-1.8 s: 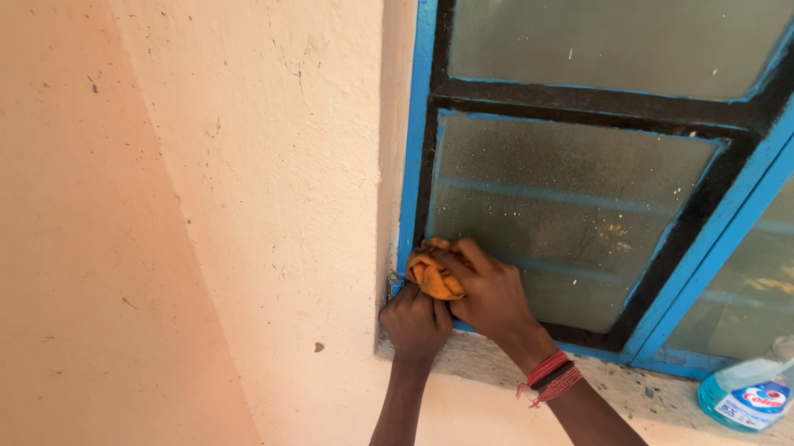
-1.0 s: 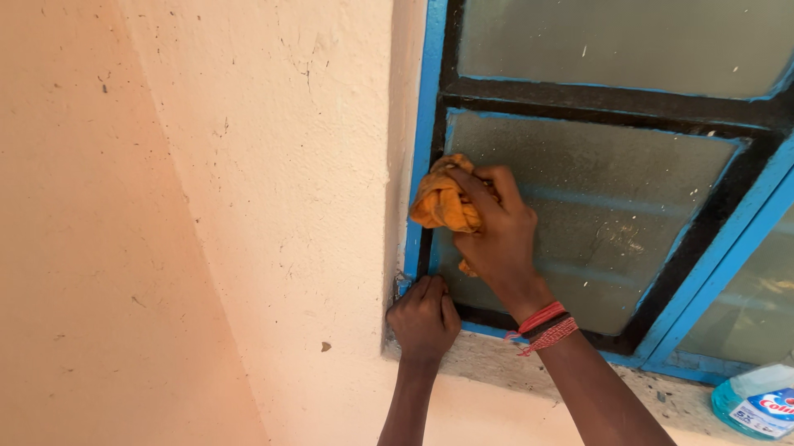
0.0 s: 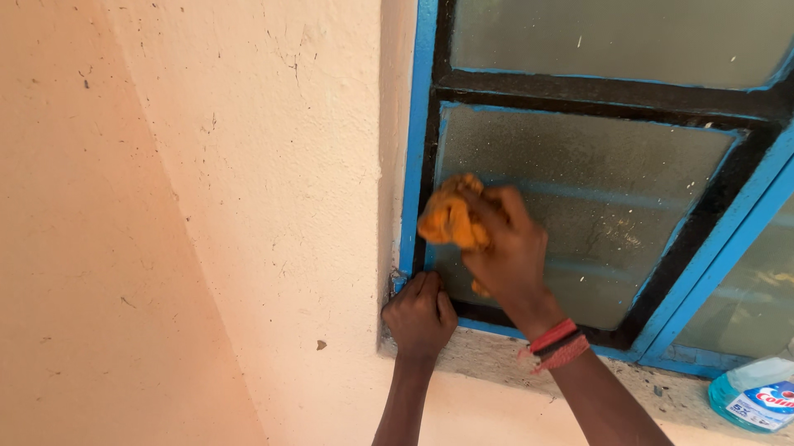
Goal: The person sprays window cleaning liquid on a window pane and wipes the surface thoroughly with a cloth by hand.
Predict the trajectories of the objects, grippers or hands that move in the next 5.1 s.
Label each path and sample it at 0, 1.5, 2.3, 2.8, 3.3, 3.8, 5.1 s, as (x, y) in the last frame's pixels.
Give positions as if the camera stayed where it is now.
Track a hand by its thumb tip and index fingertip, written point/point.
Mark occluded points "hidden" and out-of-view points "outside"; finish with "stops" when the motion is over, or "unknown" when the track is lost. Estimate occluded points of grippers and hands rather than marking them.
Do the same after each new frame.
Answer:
orange cleaning cloth: (454, 217) (476, 258) (458, 215) (473, 236) (504, 252) (502, 281) (538, 263)
right hand: (468, 235)/(461, 189) (489, 272)/(482, 230) (466, 235)/(460, 191) (489, 257)/(483, 210) (515, 273)/(517, 229) (515, 297)/(511, 257) (551, 283)/(549, 243)

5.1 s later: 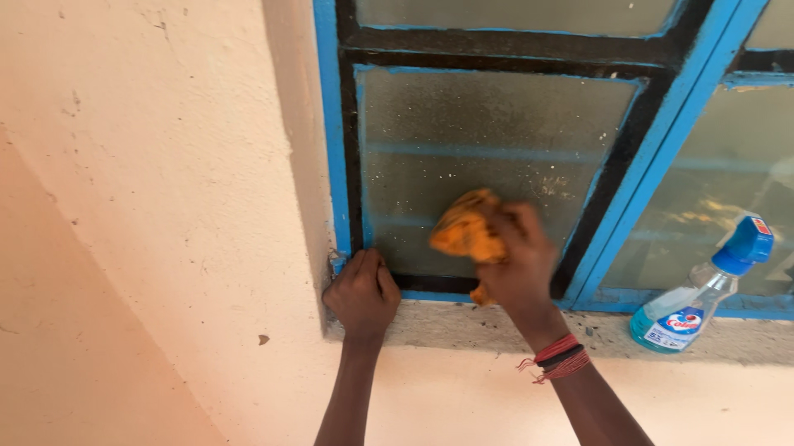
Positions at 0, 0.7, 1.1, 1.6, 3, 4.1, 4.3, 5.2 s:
orange cleaning cloth: (469, 230) (494, 265) (510, 261) (544, 243) (575, 208) (534, 211) (515, 240) (528, 211)
right hand: (484, 248)/(477, 209) (508, 275)/(504, 242) (527, 280)/(525, 237) (549, 256)/(563, 219) (576, 214)/(597, 189) (538, 232)/(554, 190) (527, 259)/(529, 213) (529, 221)/(544, 183)

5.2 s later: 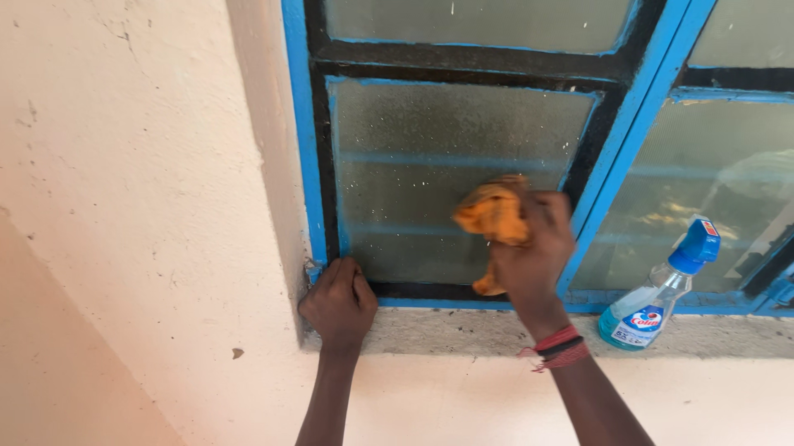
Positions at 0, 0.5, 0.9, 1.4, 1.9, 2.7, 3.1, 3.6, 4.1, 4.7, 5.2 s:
orange cleaning cloth: (495, 214) (498, 219) (477, 248) (460, 237) (431, 245) (456, 207) (423, 227) (396, 251) (384, 221) (406, 218) (488, 213)
right hand: (497, 224)/(509, 187) (498, 231)/(512, 189) (483, 259)/(485, 217) (473, 249)/(474, 205) (447, 259)/(441, 216) (460, 221)/(468, 174) (436, 238)/(433, 194) (415, 267)/(398, 222) (404, 236)/(389, 193) (421, 233)/(413, 192) (495, 220)/(509, 180)

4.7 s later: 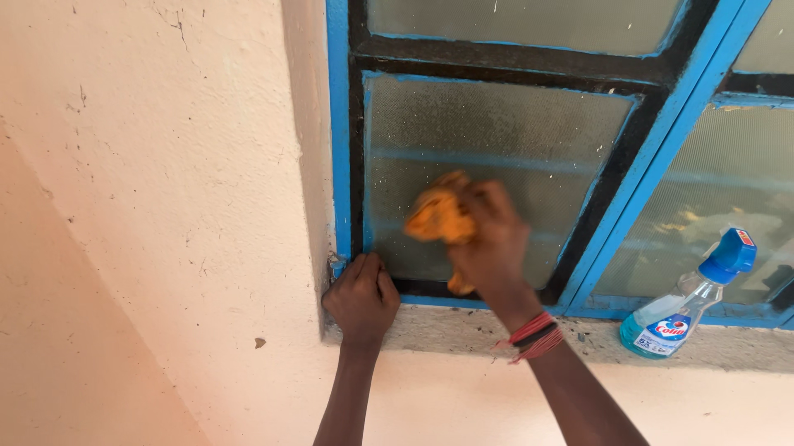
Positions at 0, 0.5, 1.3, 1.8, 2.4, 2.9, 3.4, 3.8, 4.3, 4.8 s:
orange cleaning cloth: (440, 214) (526, 213) (544, 213) (571, 196) (569, 190) (581, 171) (568, 156) (604, 117) (613, 120) (571, 157)
right hand: (455, 231)/(450, 188) (531, 220)/(550, 180) (558, 228)/(566, 184) (577, 205)/(594, 167) (574, 199)/(592, 165) (583, 182)/(604, 145) (576, 172)/(595, 136) (604, 124)/(627, 101) (615, 125)/(642, 103) (578, 171)/(598, 136)

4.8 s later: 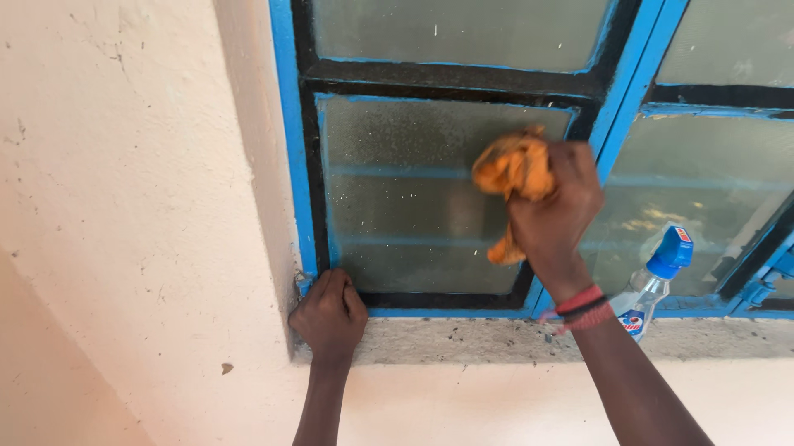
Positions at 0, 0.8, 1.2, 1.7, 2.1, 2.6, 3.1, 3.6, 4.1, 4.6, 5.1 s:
orange cleaning cloth: (514, 167) (469, 147) (497, 146) (474, 156) (422, 174) (431, 152) (426, 137) (422, 134) (407, 133) (415, 154) (417, 165)
right hand: (521, 180)/(535, 146) (481, 165)/(486, 115) (508, 151)/(517, 112) (485, 169)/(494, 120) (443, 190)/(431, 141) (445, 166)/(441, 114) (443, 150)/(441, 99) (437, 149)/(439, 99) (420, 142)/(421, 95) (427, 171)/(432, 121) (431, 179)/(434, 133)

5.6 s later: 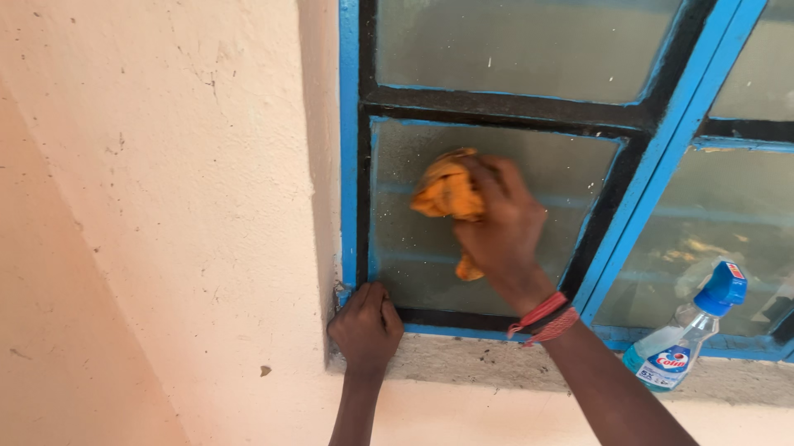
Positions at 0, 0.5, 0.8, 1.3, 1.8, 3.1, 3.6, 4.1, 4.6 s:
orange cleaning cloth: (448, 188) (433, 172) (460, 152) (462, 164) (449, 202) (442, 199) (414, 220) (376, 219) (361, 168)
right hand: (465, 206)/(464, 156) (450, 189)/(452, 142) (473, 165)/(480, 122) (476, 175)/(478, 130) (459, 213)/(462, 170) (454, 212)/(455, 171) (427, 231)/(421, 189) (399, 231)/(378, 191) (372, 185)/(368, 134)

